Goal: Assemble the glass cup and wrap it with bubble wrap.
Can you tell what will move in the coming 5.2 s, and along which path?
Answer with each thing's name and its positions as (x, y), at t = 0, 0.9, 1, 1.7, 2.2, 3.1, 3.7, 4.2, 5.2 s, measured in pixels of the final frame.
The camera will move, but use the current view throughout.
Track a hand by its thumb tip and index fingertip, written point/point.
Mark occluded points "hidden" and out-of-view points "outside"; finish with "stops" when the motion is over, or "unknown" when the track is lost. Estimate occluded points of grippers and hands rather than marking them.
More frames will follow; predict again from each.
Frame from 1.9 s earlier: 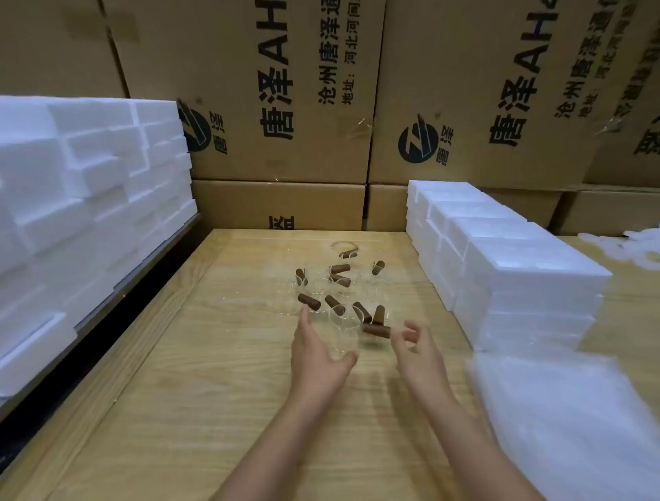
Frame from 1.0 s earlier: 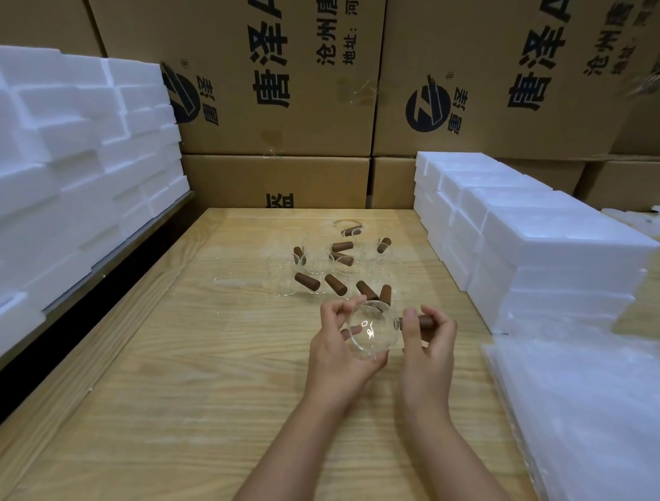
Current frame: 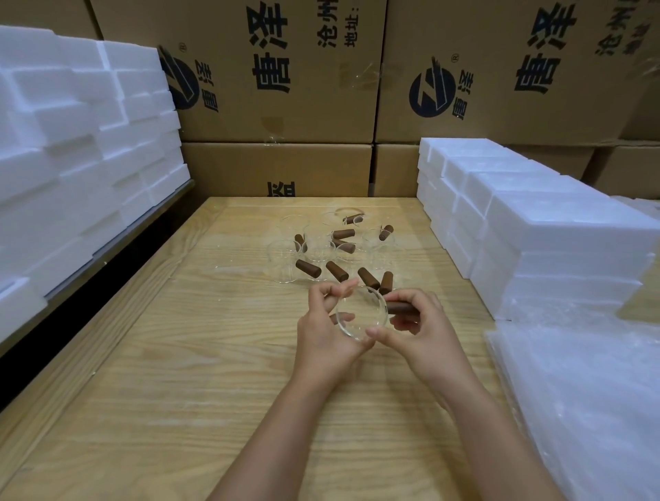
glass cup with wooden handle: (364, 313) (373, 315) (370, 314) (374, 295) (372, 307) (373, 312) (367, 307) (375, 316) (369, 311)
left hand: (379, 327)/(343, 296) (384, 333)/(357, 299) (385, 334)/(350, 300) (399, 340)/(340, 260) (394, 329)/(365, 276) (390, 333)/(372, 283) (390, 327)/(368, 279) (378, 333)/(373, 281) (382, 330)/(361, 277)
right hand: (363, 331)/(379, 298) (344, 334)/(394, 301) (346, 342)/(387, 298) (419, 289)/(408, 288) (413, 285)/(396, 305) (349, 331)/(389, 298) (347, 331)/(385, 295) (370, 304)/(393, 302) (382, 294)/(390, 304)

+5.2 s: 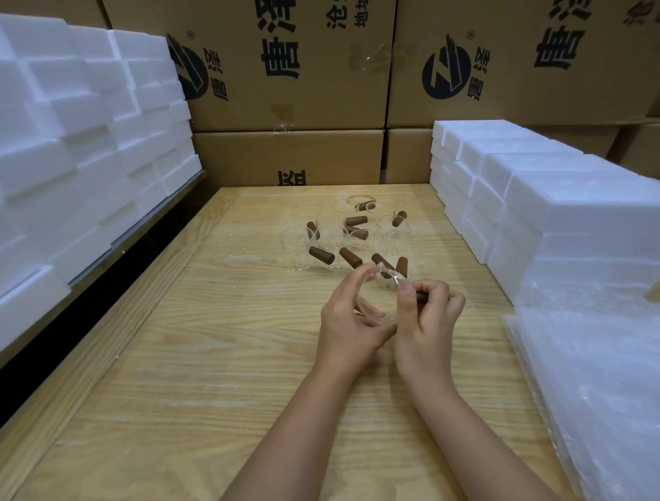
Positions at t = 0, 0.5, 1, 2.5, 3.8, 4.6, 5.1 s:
glass cup with wooden handle: (385, 295) (386, 296) (384, 285) (379, 273) (375, 269) (397, 261) (383, 268)
left hand: (398, 315)/(377, 262) (408, 310)/(378, 257) (357, 268)/(388, 273) (378, 278)/(376, 259) (387, 282)/(361, 252) (390, 288)/(353, 270) (394, 288)/(375, 268)
right hand: (399, 278)/(406, 289) (359, 301)/(403, 281) (357, 309)/(404, 271) (397, 276)/(377, 283) (406, 266)/(419, 250) (423, 271)/(399, 264) (405, 269)/(401, 255)

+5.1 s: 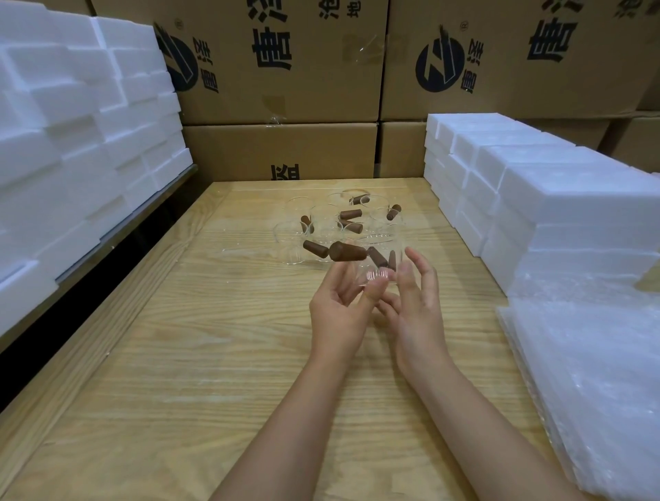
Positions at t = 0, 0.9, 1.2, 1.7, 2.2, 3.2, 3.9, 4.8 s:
glass cup with wooden handle: (377, 260) (375, 269) (379, 272) (365, 287) (375, 286) (354, 300) (350, 294) (375, 285)
left hand: (389, 280)/(369, 260) (392, 287)/(359, 241) (403, 297)/(360, 245) (374, 276)/(365, 255) (411, 302)/(368, 257) (354, 269)/(380, 310) (344, 266)/(374, 277) (400, 302)/(363, 255)
right hand: (400, 261)/(396, 248) (400, 265)/(373, 259) (399, 264)/(381, 256) (374, 296)/(383, 264) (417, 265)/(414, 294) (359, 297)/(364, 287) (366, 283)/(343, 264) (432, 270)/(402, 290)

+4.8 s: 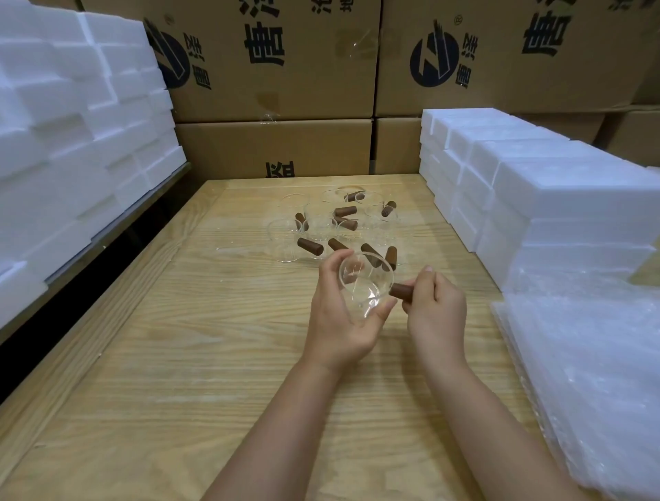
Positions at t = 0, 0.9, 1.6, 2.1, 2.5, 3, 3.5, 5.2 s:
glass cup with wooden handle: (368, 282) (359, 295) (362, 282) (367, 288) (372, 290) (377, 288) (372, 291) (368, 311)
left hand: (394, 299)/(356, 251) (354, 273)/(383, 281) (387, 302)/(354, 257) (385, 308)/(355, 265) (391, 310)/(363, 262) (403, 313)/(365, 260) (397, 310)/(354, 269) (370, 282)/(349, 250)
right hand: (426, 266)/(396, 286) (359, 288)/(365, 278) (395, 276)/(396, 272) (398, 284)/(400, 276) (403, 282)/(403, 275) (413, 281)/(412, 275) (411, 285)/(411, 274) (567, 225)/(565, 223)

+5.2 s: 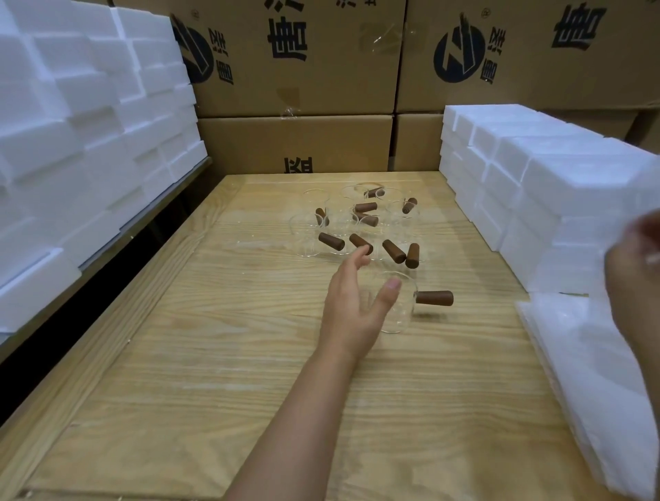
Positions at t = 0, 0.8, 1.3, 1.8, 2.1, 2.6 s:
glass cup with wooden handle: (394, 304) (394, 304) (394, 304) (408, 292) (422, 289) (391, 284)
bubble wrap bag: (631, 258) (372, 236) (373, 246) (357, 247) (363, 249) (370, 236)
left hand: (397, 277)/(373, 245) (352, 260)/(318, 236) (338, 245)/(331, 258) (323, 237)/(309, 255) (332, 239)/(317, 250) (369, 247)/(358, 245)
right hand: (612, 223)/(608, 221) (441, 263)/(434, 254) (435, 263)/(446, 236) (435, 286)/(431, 286) (455, 301)/(451, 285) (428, 289)/(414, 279)

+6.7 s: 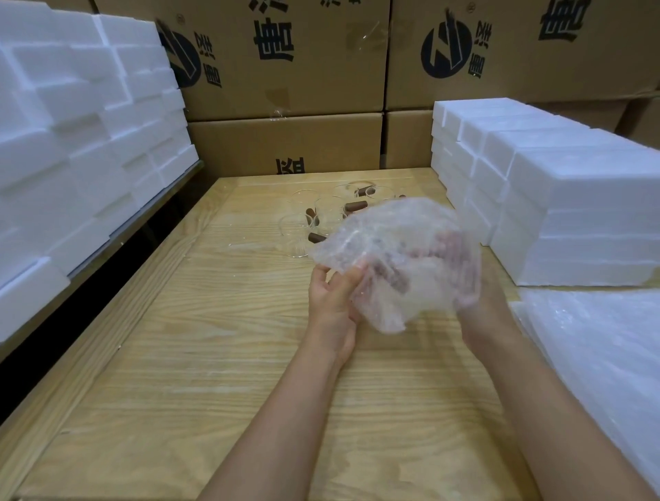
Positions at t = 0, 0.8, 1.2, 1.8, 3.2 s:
glass cup with wooden handle: (397, 284) (382, 277) (386, 285) (385, 297) (394, 294)
bubble wrap bag: (402, 258) (405, 227) (405, 238) (399, 260) (395, 292)
left hand: (375, 271)/(355, 256) (384, 284)/(382, 264) (380, 278)/(377, 265) (393, 312)/(380, 270) (390, 290)/(401, 258)
right hand: (444, 241)/(419, 232) (392, 269)/(383, 264) (405, 272)/(406, 272) (411, 260)/(407, 264) (402, 272)/(401, 266)

